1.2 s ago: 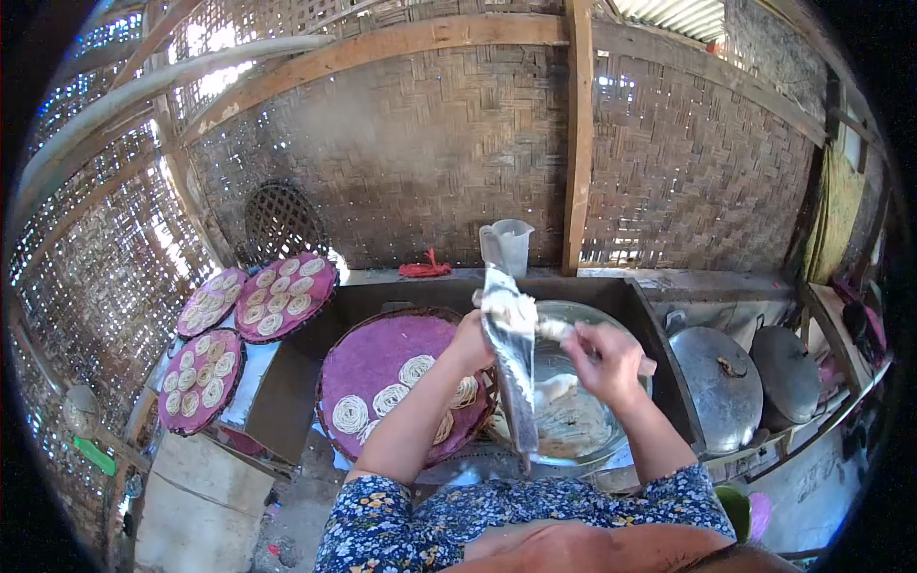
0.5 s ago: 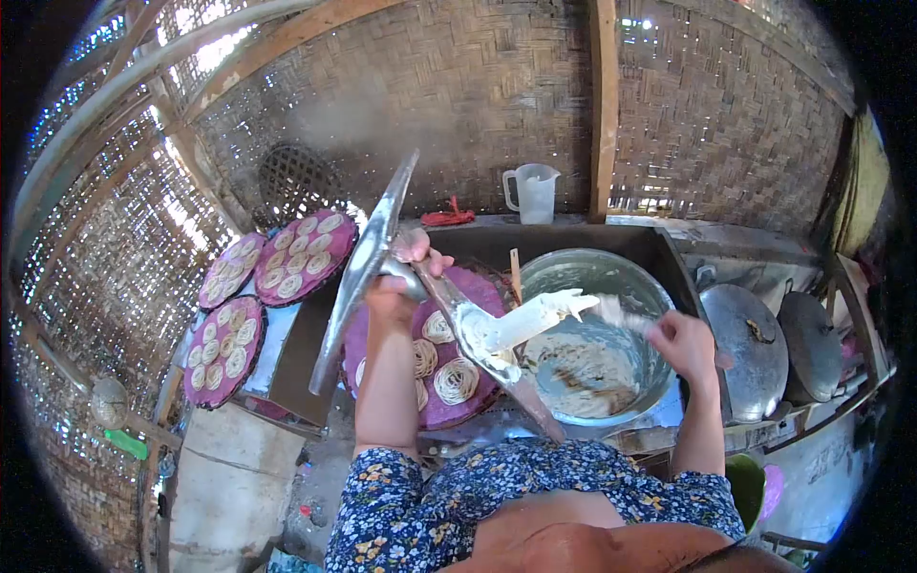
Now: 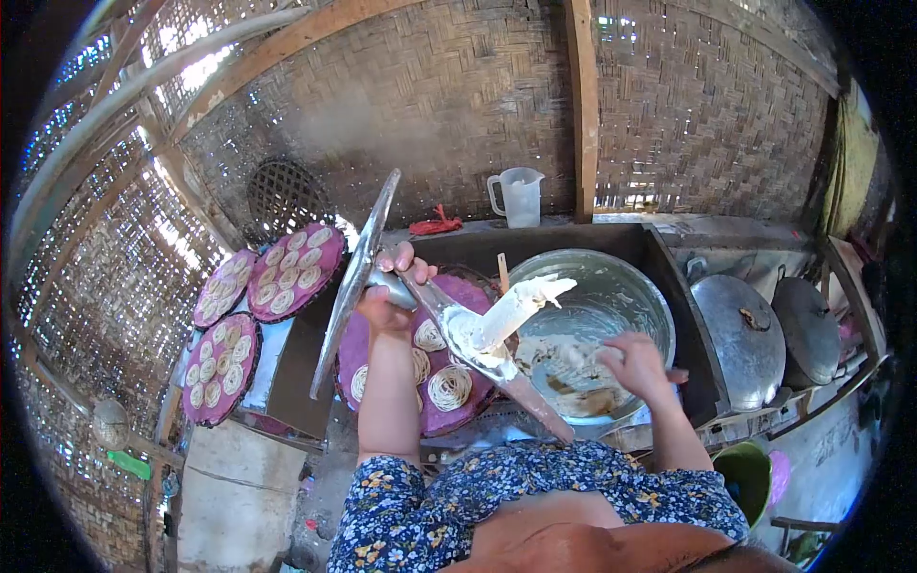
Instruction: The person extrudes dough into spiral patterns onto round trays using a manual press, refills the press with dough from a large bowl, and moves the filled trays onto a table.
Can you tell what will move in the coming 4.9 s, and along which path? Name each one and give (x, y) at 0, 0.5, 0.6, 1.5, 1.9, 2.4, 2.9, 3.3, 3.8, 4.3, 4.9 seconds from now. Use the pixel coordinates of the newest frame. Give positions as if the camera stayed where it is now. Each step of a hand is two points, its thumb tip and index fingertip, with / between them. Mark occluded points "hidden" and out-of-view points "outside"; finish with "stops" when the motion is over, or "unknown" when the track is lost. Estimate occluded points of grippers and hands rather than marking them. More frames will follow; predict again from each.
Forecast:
metal dough press barrel with long handles: (358, 275) (453, 328) (465, 327) (474, 338) (420, 357) (345, 458) (341, 475) (345, 487) (405, 403) (433, 384) (407, 384)
wooden press plunger with long handles: (477, 341) (579, 295) (583, 292) (497, 303) (434, 328) (308, 466) (311, 504) (315, 514) (428, 364) (443, 311) (418, 353)
left hand: (383, 292)/(390, 268) (471, 349)/(477, 302) (488, 353)/(484, 307) (500, 366)/(485, 331) (468, 384)/(438, 341) (357, 452)/(330, 439) (366, 483)/(340, 474) (366, 501)/(340, 494) (446, 413)/(411, 380) (329, 328)/(333, 244) (313, 316)/(333, 314)
right hand: (602, 357)/(606, 348) (612, 320)/(553, 298) (595, 326)/(571, 268) (520, 398)/(521, 304) (469, 393)/(457, 296) (504, 310)/(506, 317) (528, 343)/(525, 354) (517, 382)/(512, 388) (525, 409)/(481, 418) (565, 359)/(514, 397) (502, 386)/(495, 390)

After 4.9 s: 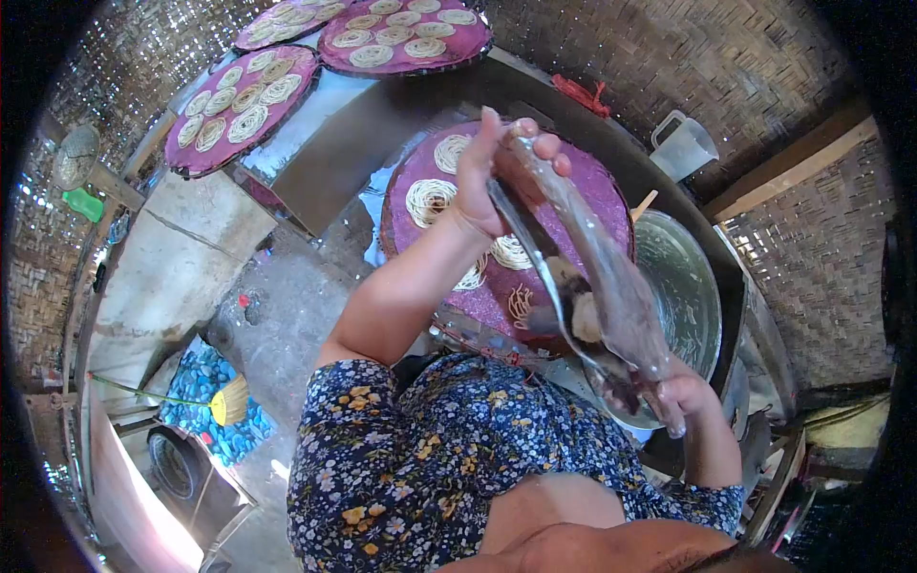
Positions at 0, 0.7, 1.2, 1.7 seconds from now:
metal dough press barrel with long handles: (562, 304) (561, 254) (551, 282) (555, 266)
wooden press plunger with long handles: (609, 279) (634, 286) (616, 303) (619, 311)
left hand: (473, 104)/(517, 127) (451, 63)/(514, 102) (458, 93)/(536, 149) (592, 261)/(592, 269)
right hand: (665, 392)/(613, 356) (667, 434)/(656, 358) (649, 453)/(640, 384) (652, 430)/(646, 359)

